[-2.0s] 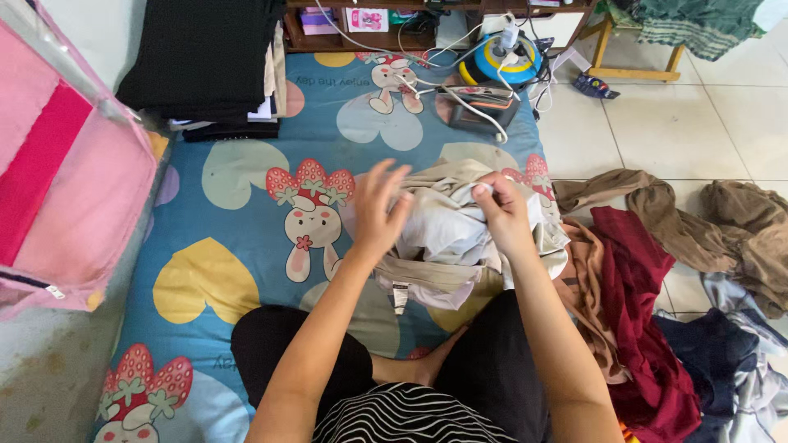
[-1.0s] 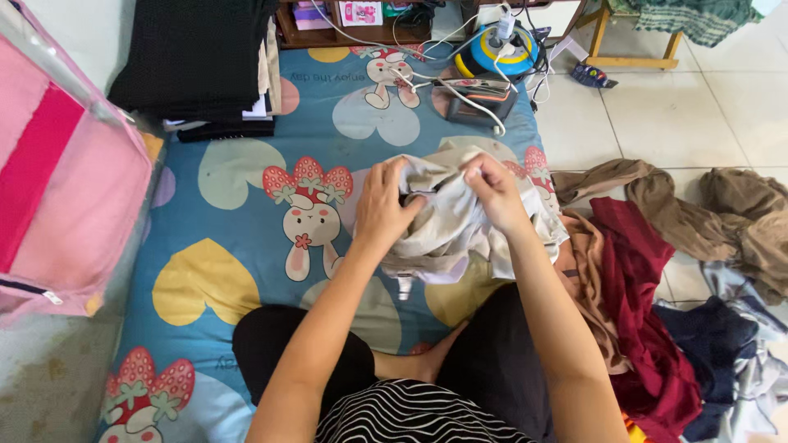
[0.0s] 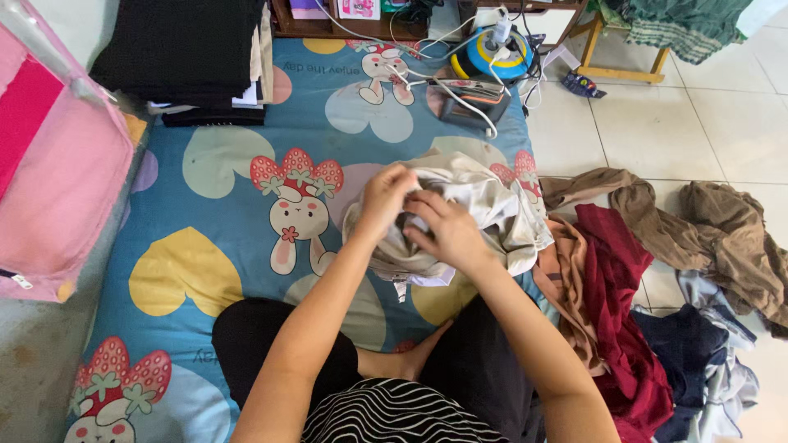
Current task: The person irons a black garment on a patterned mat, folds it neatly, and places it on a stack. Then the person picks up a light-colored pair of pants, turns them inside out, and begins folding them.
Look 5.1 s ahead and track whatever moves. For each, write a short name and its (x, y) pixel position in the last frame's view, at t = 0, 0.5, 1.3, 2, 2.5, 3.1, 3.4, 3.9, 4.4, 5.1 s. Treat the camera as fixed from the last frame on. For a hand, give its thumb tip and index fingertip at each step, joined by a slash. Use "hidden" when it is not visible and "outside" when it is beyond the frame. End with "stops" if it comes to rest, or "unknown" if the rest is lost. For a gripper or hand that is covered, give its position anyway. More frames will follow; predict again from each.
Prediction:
light beige pants: (453, 215) (422, 214) (422, 226) (426, 212) (412, 188) (427, 177) (436, 168) (424, 185) (411, 193) (420, 221)
left hand: (412, 175)/(410, 188) (380, 158)/(381, 171) (412, 192)/(416, 192) (362, 183)/(357, 191) (320, 162)/(314, 168) (413, 236)/(417, 213) (348, 210)/(355, 200) (397, 186)/(388, 170) (362, 157)/(363, 149) (419, 206)/(409, 206)
right hand: (410, 232)/(409, 210) (444, 217)/(450, 209) (426, 232)/(424, 221) (480, 178)/(477, 160) (540, 124)/(531, 116) (517, 124)/(504, 118) (582, 95)/(572, 96) (468, 133)/(460, 133) (478, 196)/(472, 173) (461, 217)/(446, 191)

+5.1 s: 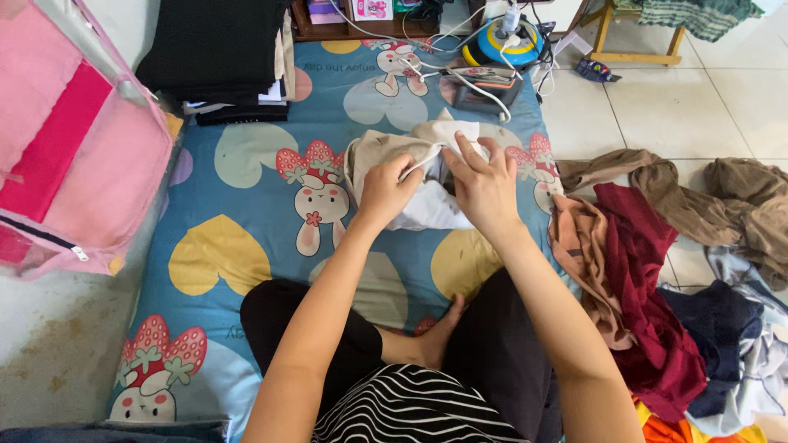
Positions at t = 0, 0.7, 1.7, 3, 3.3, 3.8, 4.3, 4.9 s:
light beige pants: (421, 182) (415, 172) (419, 185) (437, 171) (432, 174) (409, 190) (401, 173) (409, 178)
left hand: (420, 169)/(412, 171) (435, 183)/(423, 193) (393, 165)/(403, 158) (357, 153)/(355, 153) (371, 146)/(367, 138) (430, 136)/(424, 129) (366, 109)/(362, 111) (415, 137)/(410, 136)
right hand: (459, 174)/(444, 150) (444, 207)/(459, 196) (440, 187)/(441, 183) (550, 108)/(525, 116) (531, 112)/(502, 117) (434, 151)/(434, 122) (423, 188)/(426, 151) (422, 183)/(417, 153)

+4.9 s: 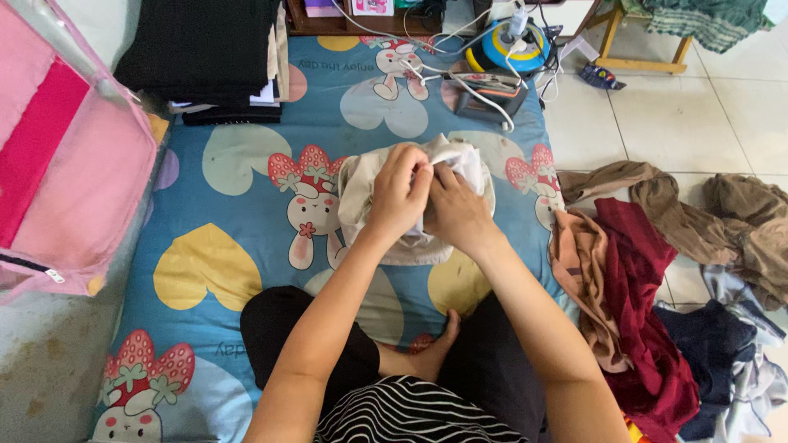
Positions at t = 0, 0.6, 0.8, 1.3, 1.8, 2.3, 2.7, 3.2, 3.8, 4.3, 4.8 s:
light beige pants: (419, 207) (422, 202) (421, 203) (430, 192) (415, 208) (407, 199) (409, 202) (422, 203) (422, 201) (418, 217) (409, 208)
left hand: (427, 166)/(422, 165) (406, 178)/(415, 175) (408, 186)/(406, 199) (373, 169)/(371, 179) (417, 179)/(404, 180) (378, 171)/(383, 163) (401, 176)/(406, 172) (420, 192)/(424, 185) (347, 180)/(343, 180) (436, 183)/(429, 154) (395, 148)/(394, 156)
right hand: (432, 210)/(427, 178) (440, 217)/(435, 202) (443, 212)/(436, 194) (515, 145)/(520, 145) (418, 217)/(429, 197) (418, 223)/(418, 207) (422, 195)/(419, 190) (432, 210)/(434, 196) (520, 167)/(518, 147) (443, 194)/(456, 154) (455, 204)/(453, 186)

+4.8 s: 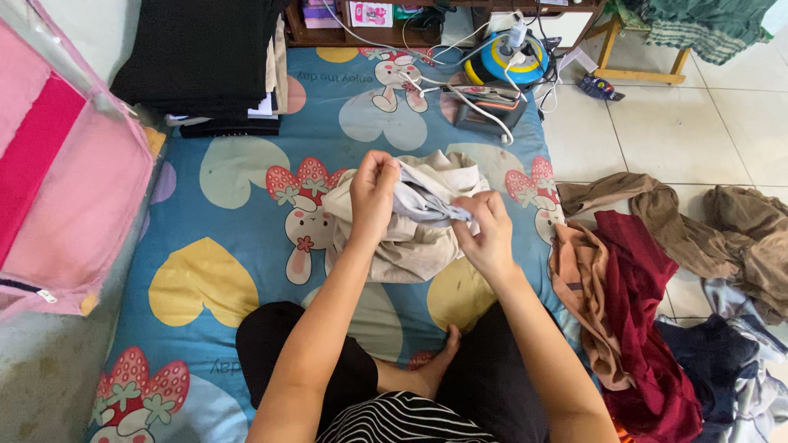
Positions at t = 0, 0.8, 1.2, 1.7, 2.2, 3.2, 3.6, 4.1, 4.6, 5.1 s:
light beige pants: (410, 219) (417, 214) (411, 216) (432, 208) (412, 221) (444, 202) (432, 207) (433, 201) (440, 203) (441, 202)
left hand: (395, 158)/(395, 166) (434, 192)/(429, 197) (401, 187)/(399, 180) (391, 192)/(383, 205) (455, 204)/(471, 196) (431, 195)/(434, 159) (380, 217)/(358, 188) (414, 234)/(410, 207) (367, 222)/(334, 215) (357, 243)/(360, 243)
right hand: (456, 215)/(455, 197) (437, 219)/(439, 213) (425, 220)/(427, 212) (560, 146)/(538, 151) (509, 198)/(502, 198) (577, 178)/(591, 180) (561, 193)/(599, 178) (492, 208)/(489, 186) (546, 207)/(570, 178) (443, 227)/(439, 200)

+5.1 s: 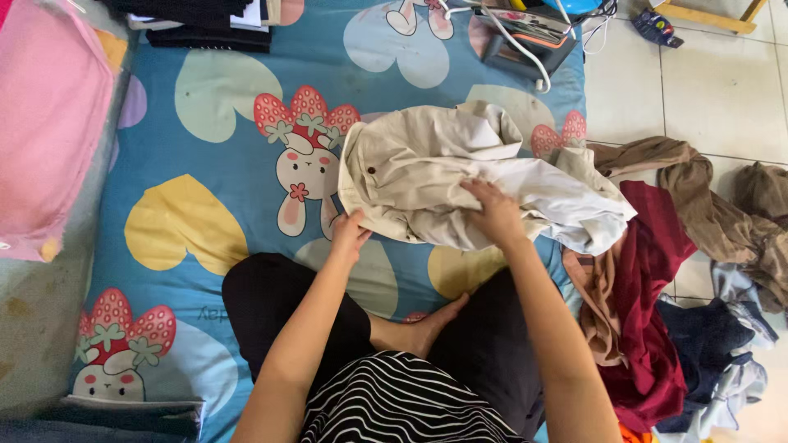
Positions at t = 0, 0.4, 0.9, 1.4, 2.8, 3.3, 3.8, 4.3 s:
light beige pants: (465, 178) (478, 186) (532, 211) (506, 213) (501, 238) (492, 220) (486, 226) (517, 210)
left hand: (361, 211)/(364, 208) (311, 139)/(336, 129) (447, 173)/(465, 118) (447, 196)/(443, 161) (410, 207)/(408, 186) (393, 154)/(387, 141) (347, 201)/(350, 191) (361, 133)/(367, 105)
right hand: (466, 213)/(465, 179) (554, 172)/(573, 163) (469, 240)/(512, 185) (548, 171)/(529, 166) (608, 252)/(619, 194) (607, 203)/(614, 204) (592, 251)/(593, 230) (650, 216)/(664, 187)

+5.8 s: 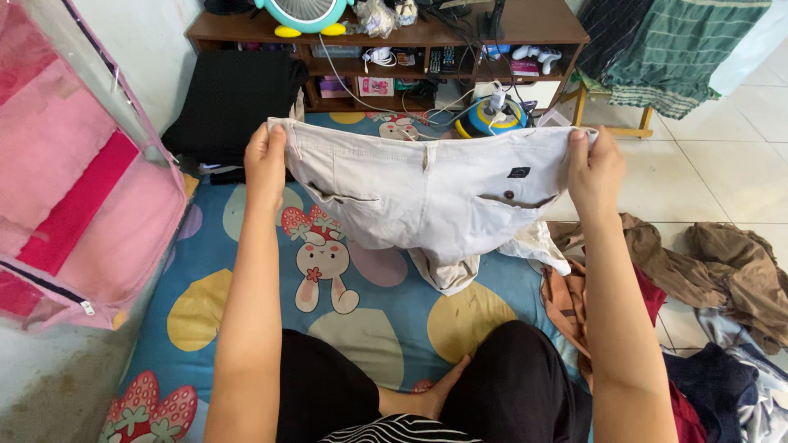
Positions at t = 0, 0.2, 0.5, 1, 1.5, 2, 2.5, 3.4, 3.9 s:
light beige pants: (431, 197) (430, 199) (442, 200) (438, 230) (437, 235) (443, 238) (406, 172) (392, 180) (426, 179)
left hand: (278, 127)/(292, 136) (282, 130)/(296, 125) (289, 136)/(299, 131) (417, 168)/(410, 167) (429, 194)/(417, 194) (428, 204)/(429, 178) (334, 112)/(329, 101) (307, 105)/(299, 98) (361, 118)/(348, 108)
right hand: (578, 130)/(583, 137) (576, 140)/(578, 144) (601, 151)/(595, 146) (451, 166)/(465, 166) (437, 176)/(454, 170) (423, 210)/(426, 182) (441, 229)/(469, 191) (423, 228)/(441, 201) (421, 223)/(453, 196)

